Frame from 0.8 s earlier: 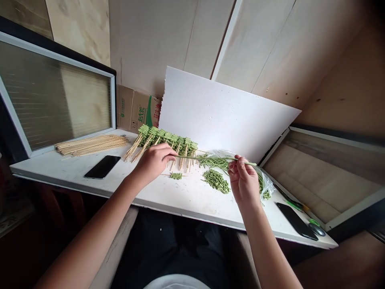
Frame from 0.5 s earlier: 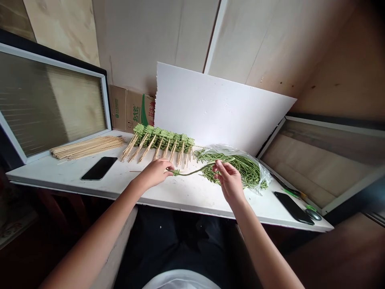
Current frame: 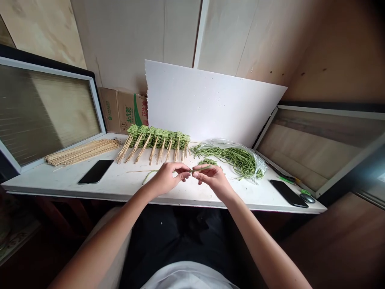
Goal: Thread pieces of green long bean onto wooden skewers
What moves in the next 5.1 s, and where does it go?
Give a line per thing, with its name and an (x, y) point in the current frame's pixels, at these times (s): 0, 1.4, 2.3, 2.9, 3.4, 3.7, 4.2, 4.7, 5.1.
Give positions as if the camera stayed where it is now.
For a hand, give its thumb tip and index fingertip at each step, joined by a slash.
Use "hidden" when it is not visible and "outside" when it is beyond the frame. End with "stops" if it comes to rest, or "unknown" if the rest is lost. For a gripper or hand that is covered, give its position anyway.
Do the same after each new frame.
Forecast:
green long bean: (174, 171) (162, 170) (157, 168) (176, 186) (179, 184) (181, 185) (178, 177) (160, 173) (158, 172)
left hand: (192, 173)/(192, 174) (191, 182)/(194, 187) (194, 181)/(194, 183) (193, 170)/(192, 170) (195, 170)/(191, 163) (197, 175)/(194, 170) (196, 175)/(194, 176) (187, 180)/(193, 187) (187, 179)/(191, 185)
right hand: (195, 174)/(194, 169) (196, 183)/(195, 185) (194, 178)/(194, 181) (199, 178)/(196, 179) (197, 175)/(195, 172) (196, 174)/(196, 176) (197, 175)/(199, 175) (200, 179)/(196, 182) (198, 183)/(196, 187)

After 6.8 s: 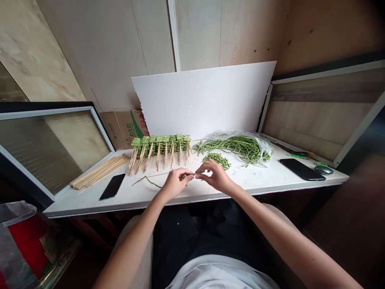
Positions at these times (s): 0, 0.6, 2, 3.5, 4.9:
green long bean: (159, 186) (160, 182) (158, 185) (141, 203) (164, 211)
left hand: (195, 176)/(194, 176) (195, 176)/(196, 176) (194, 177)/(195, 172) (191, 174)/(194, 172) (188, 178)/(194, 185)
right hand: (195, 175)/(196, 174) (196, 175)/(196, 176) (197, 176)/(195, 175) (203, 172)/(201, 172) (196, 178)/(195, 181)

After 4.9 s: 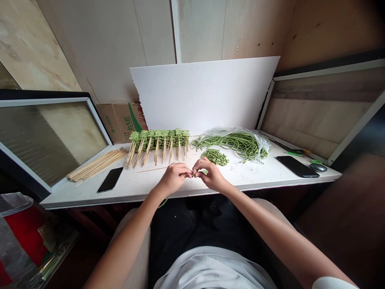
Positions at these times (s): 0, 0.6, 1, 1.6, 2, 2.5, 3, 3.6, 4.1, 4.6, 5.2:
green long bean: (162, 204) (192, 171) (194, 171) (179, 167) (179, 164) (186, 166) (188, 167) (186, 172) (167, 201) (193, 171) (184, 165)
left hand: (186, 173)/(192, 179) (189, 169)/(193, 173) (192, 169)/(194, 171) (185, 165)/(187, 168) (186, 163)/(188, 165) (190, 167)/(193, 163) (190, 167)/(190, 169) (195, 174)/(196, 176) (194, 174)/(194, 177) (193, 171)/(194, 175) (186, 164)/(187, 168)
right hand: (194, 172)/(194, 176) (193, 174)/(194, 172) (195, 168)/(196, 170) (195, 171)/(195, 172) (201, 171)/(202, 171) (197, 167)/(193, 164) (196, 166)/(195, 165) (194, 170)/(196, 174) (194, 174)/(195, 174) (194, 169)/(196, 172) (201, 164)/(201, 164)

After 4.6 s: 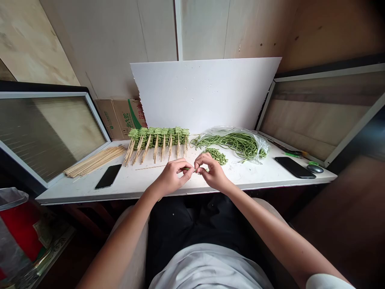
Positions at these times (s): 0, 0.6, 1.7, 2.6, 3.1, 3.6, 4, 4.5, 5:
green long bean: (192, 169) (184, 163) (173, 196) (169, 195) (170, 199) (190, 169) (179, 184) (164, 198) (181, 174)
left hand: (193, 169)/(193, 173) (186, 162)/(187, 166) (190, 169)/(192, 158) (188, 168)/(192, 173) (191, 170)/(194, 176) (190, 166)/(192, 168) (190, 168)/(192, 172) (185, 159)/(187, 161) (185, 162)/(190, 159)
right hand: (194, 168)/(196, 170) (201, 162)/(201, 163) (194, 164)/(193, 163) (193, 168)/(193, 173) (196, 172)/(197, 174) (192, 169)/(194, 169) (194, 169)/(195, 174) (201, 163)/(201, 165) (201, 163)/(199, 164)

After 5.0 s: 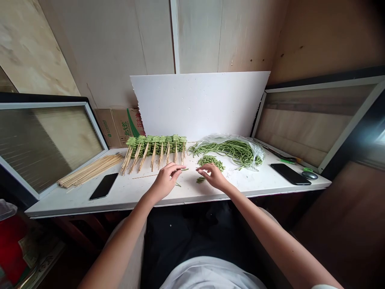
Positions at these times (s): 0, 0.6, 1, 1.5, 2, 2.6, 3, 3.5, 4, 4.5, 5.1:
green long bean: (177, 182) (187, 172) (188, 174) (172, 174) (171, 193) (172, 194) (172, 196) (184, 172) (186, 176) (172, 187) (181, 172)
left hand: (181, 170)/(186, 167) (187, 173)/(188, 171) (188, 175)/(190, 176) (176, 171)/(181, 175) (180, 171)/(183, 173) (185, 176)/(186, 168) (186, 179)/(189, 169) (183, 173)/(185, 173) (185, 177)/(188, 180) (181, 171)/(182, 177) (179, 172)/(185, 173)
right hand: (197, 171)/(196, 171) (193, 171)/(191, 170) (191, 173)/(191, 176) (193, 175)/(192, 174) (200, 174)/(201, 176) (192, 172)/(188, 173) (187, 182)/(182, 178) (191, 174)/(188, 171) (189, 176)/(190, 177) (191, 174)/(191, 174) (197, 178)/(199, 177)

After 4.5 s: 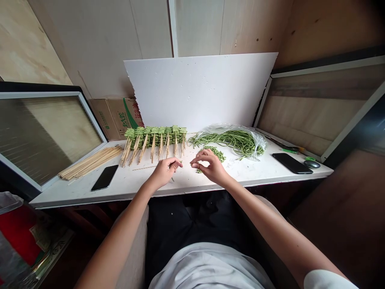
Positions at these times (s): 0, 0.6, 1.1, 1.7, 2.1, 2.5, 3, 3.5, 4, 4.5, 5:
green long bean: (173, 177) (181, 162) (186, 165) (186, 163) (188, 165) (179, 165) (180, 164) (178, 164) (187, 164) stops
left hand: (181, 162)/(182, 168) (179, 163)/(186, 163) (187, 166)/(189, 157) (186, 165)/(188, 163) (189, 167)/(191, 166) (188, 166)/(187, 165) (181, 166)/(184, 163) (184, 164)/(187, 159) (186, 165)/(187, 164) (189, 167)/(189, 166) (190, 167)/(189, 167)
right hand: (192, 165)/(192, 165) (198, 168)/(200, 168) (192, 166)/(190, 164) (192, 164)/(192, 163) (191, 165)/(192, 166) (193, 167)/(195, 169) (205, 161)/(204, 163) (198, 160)/(198, 165) (193, 162)/(192, 163) (190, 166)/(191, 167) (189, 167)/(191, 168)

